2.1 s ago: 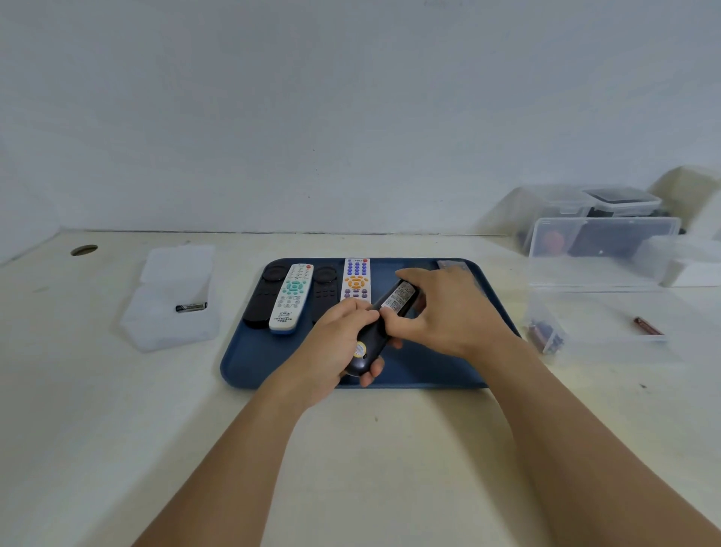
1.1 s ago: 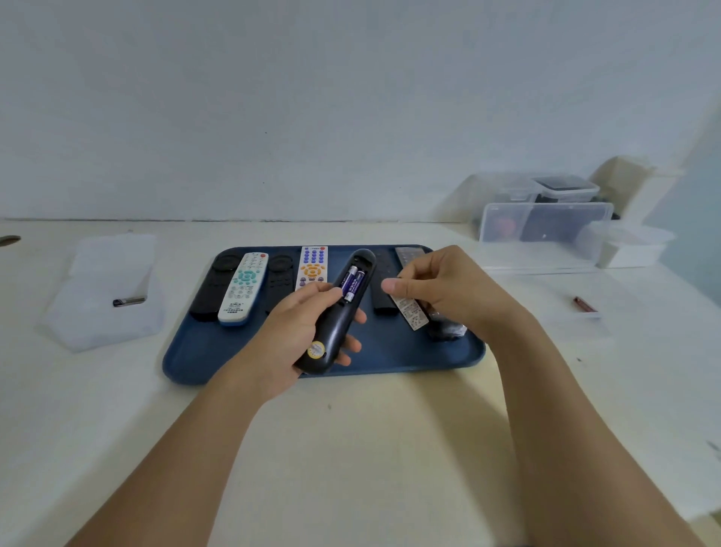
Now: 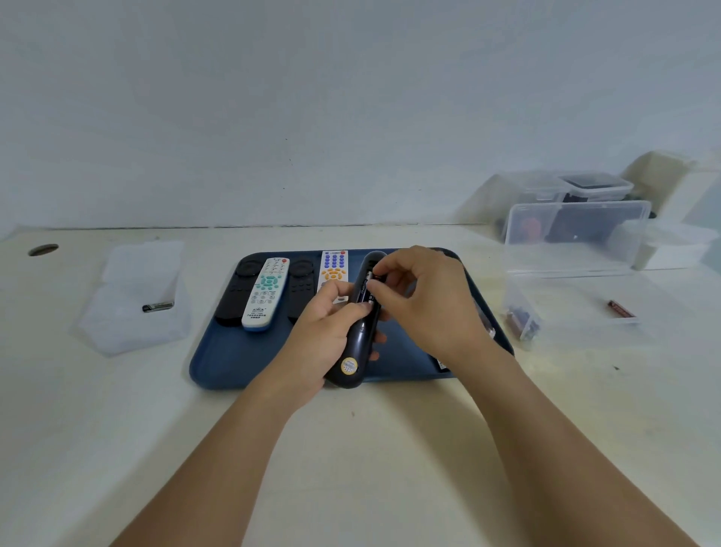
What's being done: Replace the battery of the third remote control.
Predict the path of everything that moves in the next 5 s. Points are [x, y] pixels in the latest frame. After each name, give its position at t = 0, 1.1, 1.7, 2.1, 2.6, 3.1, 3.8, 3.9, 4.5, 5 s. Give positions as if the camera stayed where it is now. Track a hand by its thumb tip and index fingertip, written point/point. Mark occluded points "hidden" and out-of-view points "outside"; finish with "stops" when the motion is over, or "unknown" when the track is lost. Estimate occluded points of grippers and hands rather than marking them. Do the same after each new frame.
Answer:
rounded black remote with grey face: [360, 319] [357, 316] [341, 293] [304, 297] [331, 302] [332, 309] [349, 311] [353, 312] [352, 313] [37, 295]
purple AAA battery: [371, 284] [445, 276] hidden hidden hidden hidden [512, 287] [564, 264] [570, 311] hidden
purple AAA battery: hidden [367, 288] [333, 297] [308, 304] hidden hidden hidden hidden [559, 318] hidden
left hand: [369, 303]/[369, 296] [374, 303]/[379, 294] [289, 254]/[341, 264] [300, 257]/[338, 270] [319, 262]/[358, 282] [324, 272]/[360, 285] [340, 271]/[378, 281] [345, 272]/[382, 283] [355, 272]/[381, 281] [80, 271]/[48, 277]
right hand: [374, 282]/[376, 276] [427, 251]/[421, 250] [362, 304]/[384, 297] [307, 309]/[343, 307] [326, 303]/[333, 300] [335, 299]/[327, 295] [486, 238]/[495, 250] [537, 240]/[548, 251] [560, 216]/[549, 220] [191, 284]/[172, 287]

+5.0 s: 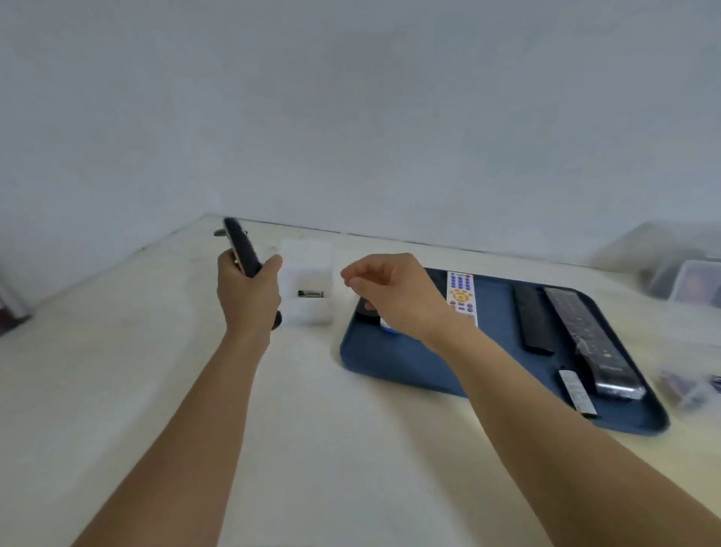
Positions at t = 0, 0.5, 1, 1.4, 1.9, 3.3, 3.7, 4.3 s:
rounded black remote with grey face: [250, 268] [262, 301] [269, 298] [271, 298] [272, 299] [272, 300] [261, 299] [435, 296]
small translucent white lidded box: [305, 286] [300, 279] [320, 276] [317, 271] [318, 269] [316, 269] [302, 283] [302, 283]
black and silver AAA battery: hidden hidden hidden hidden hidden hidden [337, 278] [473, 297]
black and silver AAA battery: hidden hidden hidden hidden hidden hidden [348, 267] [488, 273]
left hand: [278, 256]/[259, 257] [287, 307]/[270, 279] [306, 319]/[283, 269] [305, 318]/[286, 275] [305, 320]/[286, 277] [300, 318]/[281, 278] [281, 290]/[265, 284] [482, 281]/[460, 271]
right hand: [358, 281]/[344, 281] [334, 290]/[321, 270] [333, 305]/[312, 283] [328, 298]/[309, 280] [338, 300]/[332, 300] [316, 302]/[314, 304] [352, 270]/[350, 286] [487, 281]/[470, 287]

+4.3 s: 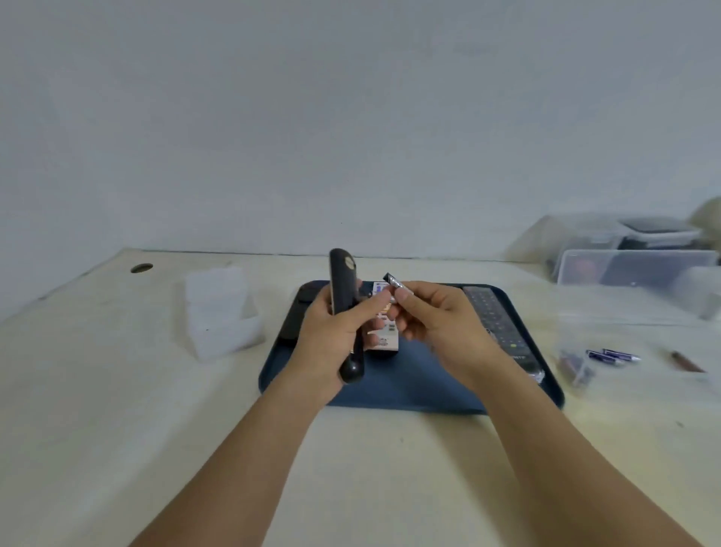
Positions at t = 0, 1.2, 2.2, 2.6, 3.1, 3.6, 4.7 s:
rounded black remote with grey face: [346, 314] [349, 322] [352, 323] [358, 322] [353, 329] [339, 320] [361, 329]
black and silver AAA battery: [385, 309] [378, 328] [370, 325] [370, 336] [361, 334] [353, 332] [367, 341]
black and silver AAA battery: [397, 284] [374, 292] [373, 295] [380, 296] [381, 303] [362, 294] [404, 305]
left hand: [386, 294]/[369, 286] [374, 294]/[369, 284] [372, 293]/[371, 282] [383, 295]/[381, 287] [382, 300]/[379, 293] [363, 292]/[357, 286] [353, 290]/[378, 305]
right hand: [397, 292]/[381, 300] [391, 328]/[392, 321] [376, 327]/[377, 317] [377, 324]/[371, 312] [365, 332]/[356, 328] [371, 321]/[370, 317] [403, 308]/[400, 294]

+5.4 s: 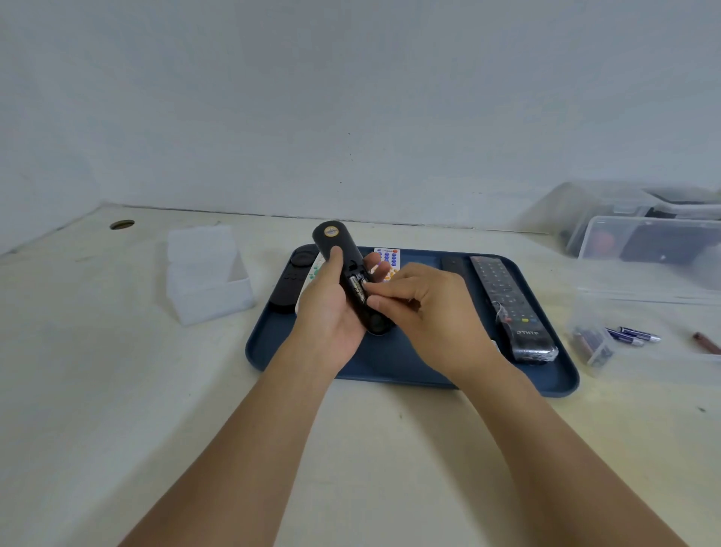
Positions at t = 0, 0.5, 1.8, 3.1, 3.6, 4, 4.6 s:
rounded black remote with grey face: [353, 277] [380, 280] [415, 301] [422, 305] [382, 278] [390, 274] [395, 279]
battery cover with white label: hidden hidden [513, 364] [529, 349] [428, 280] [420, 302] [423, 302]
black and silver AAA battery: [357, 290] hidden [415, 315] [420, 316] [388, 295] hidden hidden
black and silver AAA battery: [368, 285] [392, 295] [424, 317] [429, 317] [397, 296] hidden hidden
left hand: [340, 249]/[373, 258] [395, 282]/[404, 266] [427, 299]/[435, 275] [432, 315]/[444, 283] [380, 266]/[397, 256] [382, 262]/[404, 253] [419, 280]/[410, 265]
right hand: [373, 295]/[364, 286] [394, 296]/[399, 282] [490, 376]/[479, 334] [492, 330]/[478, 329] [416, 288]/[419, 296] [409, 307]/[412, 320] [411, 299]/[416, 315]

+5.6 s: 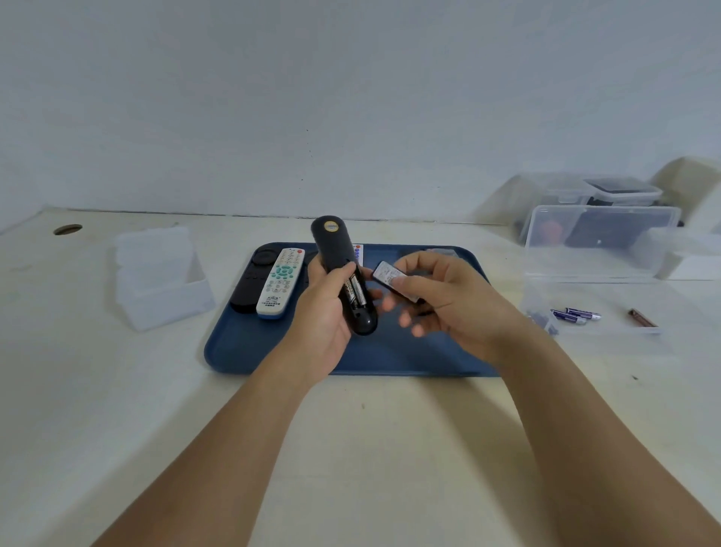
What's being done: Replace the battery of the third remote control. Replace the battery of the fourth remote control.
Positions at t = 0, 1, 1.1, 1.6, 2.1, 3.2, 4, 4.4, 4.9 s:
rounded black remote with grey face: [345, 275] [381, 290] [380, 290] [375, 289] [368, 286] [398, 277] [390, 273] [402, 268] [402, 268]
battery cover with white label: [398, 282] [383, 293] [383, 296] [375, 300] [368, 301] hidden hidden hidden hidden
long black remote with white face and colourful buttons: [358, 262] [358, 262] [358, 262] [358, 262] [358, 262] [353, 276] [350, 267] [339, 259] [406, 254]
left hand: [351, 264]/[355, 254] [371, 281]/[391, 264] [370, 281]/[390, 265] [366, 277]/[385, 263] [369, 276]/[380, 263] [364, 305]/[358, 265] [336, 281]/[331, 258] [323, 266]/[311, 244] [393, 273]/[396, 280]
right hand: [393, 280]/[390, 287] [382, 289]/[378, 261] [389, 282]/[380, 267] [370, 298]/[366, 269] [367, 305]/[367, 270] [402, 289]/[394, 283] [378, 311]/[384, 274] [375, 289]/[384, 262] [396, 253]/[374, 266]

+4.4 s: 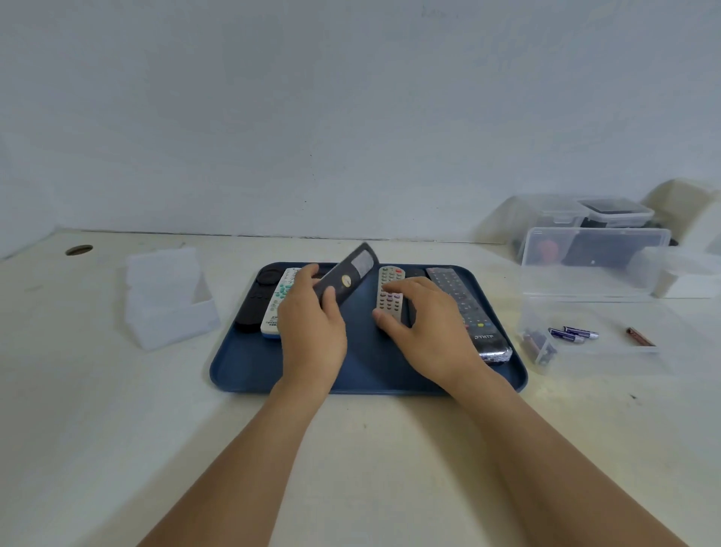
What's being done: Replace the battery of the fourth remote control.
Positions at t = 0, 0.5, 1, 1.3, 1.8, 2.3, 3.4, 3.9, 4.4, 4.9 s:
long black remote with white face and colourful buttons: [341, 280] [405, 276] [411, 294] [411, 293] [341, 283] [330, 279] [394, 332] [380, 352] [381, 357] [375, 353]
plain black battery cover: hidden [392, 333] [405, 345] [407, 349] [396, 298] [427, 301] [447, 365] stops
purple AAA battery: hidden hidden hidden hidden hidden [380, 280] [416, 279] [391, 295] [399, 304] [459, 285]
left hand: [326, 286]/[314, 265] [393, 294]/[397, 300] [403, 314]/[405, 311] [405, 321]/[405, 313] [361, 280]/[359, 273] [344, 276]/[340, 266] [359, 257]/[417, 287] [399, 307]/[403, 312] [402, 312]/[403, 320] [376, 295]/[414, 318]
right hand: [376, 308]/[385, 282] [396, 274]/[375, 286] [414, 265]/[385, 279] [415, 263]/[388, 276] [389, 303]/[395, 282] [420, 301]/[423, 296] [424, 271]/[420, 263] [396, 291]/[394, 271] [405, 283]/[400, 273] [410, 289]/[419, 290]

